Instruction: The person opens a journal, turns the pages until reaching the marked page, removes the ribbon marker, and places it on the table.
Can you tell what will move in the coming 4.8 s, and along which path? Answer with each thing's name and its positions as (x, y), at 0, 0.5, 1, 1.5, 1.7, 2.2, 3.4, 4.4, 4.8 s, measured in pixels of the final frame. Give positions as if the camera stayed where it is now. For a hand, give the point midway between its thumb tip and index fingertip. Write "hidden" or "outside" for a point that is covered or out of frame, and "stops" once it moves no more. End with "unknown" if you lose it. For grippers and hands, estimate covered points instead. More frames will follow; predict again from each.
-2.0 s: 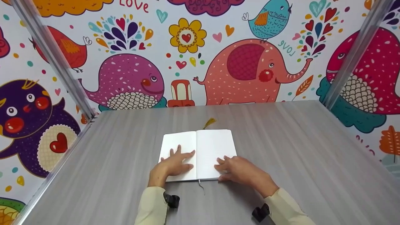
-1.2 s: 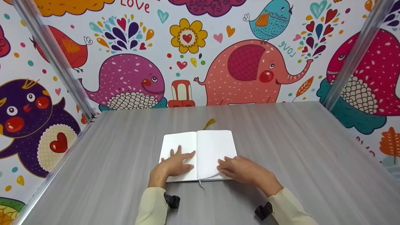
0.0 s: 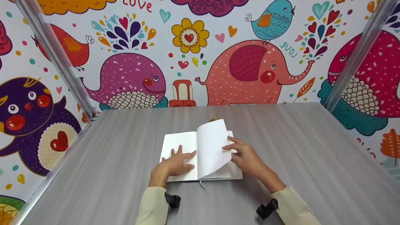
right hand: (226, 155) (227, 150) (230, 145) (228, 147) (228, 148) (227, 147) (210, 151) (195, 173) (193, 183)

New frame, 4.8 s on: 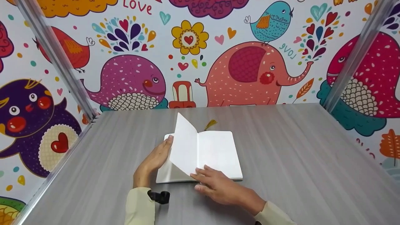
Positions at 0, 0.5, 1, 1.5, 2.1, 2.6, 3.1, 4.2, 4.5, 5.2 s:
left hand: (171, 139) (170, 142) (166, 149) (176, 153) (187, 156) (189, 158) (190, 160) unknown

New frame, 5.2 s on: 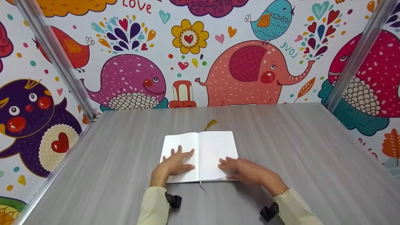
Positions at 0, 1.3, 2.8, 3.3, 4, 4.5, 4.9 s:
right hand: (222, 174) (230, 160) (233, 153) (233, 151) (229, 151) (222, 155) (210, 161)

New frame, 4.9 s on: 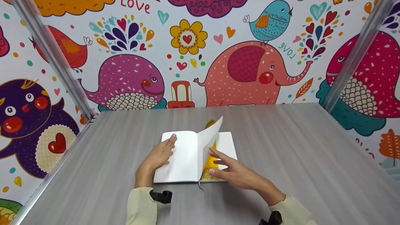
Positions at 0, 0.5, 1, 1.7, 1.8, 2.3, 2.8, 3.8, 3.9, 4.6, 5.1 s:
left hand: (174, 140) (172, 141) (171, 140) (172, 144) (172, 145) (170, 148) (179, 156) (186, 160) (186, 160) unknown
right hand: (208, 161) (204, 166) (197, 176) unknown

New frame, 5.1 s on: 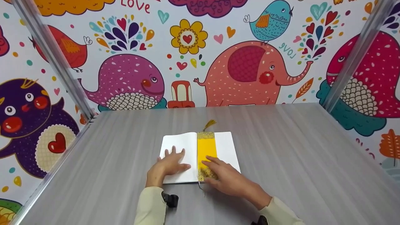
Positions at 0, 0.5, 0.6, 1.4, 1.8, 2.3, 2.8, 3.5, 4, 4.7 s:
yellow tasseled bookmark: (207, 154) (207, 154) (207, 154) (207, 154) (207, 156) (206, 155) (204, 154) (208, 154) (217, 154) (233, 148)
right hand: (203, 174) (211, 162) (210, 161) (211, 160) (210, 165) (211, 165) (211, 165) (215, 162) (224, 162) (241, 155)

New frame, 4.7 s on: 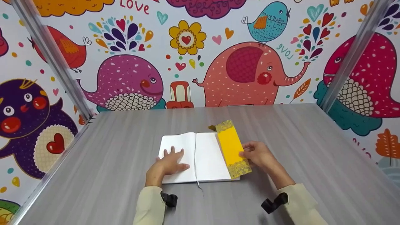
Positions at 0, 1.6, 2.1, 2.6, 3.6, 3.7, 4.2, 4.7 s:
yellow tasseled bookmark: (232, 148) hidden (293, 151) (296, 151) stops

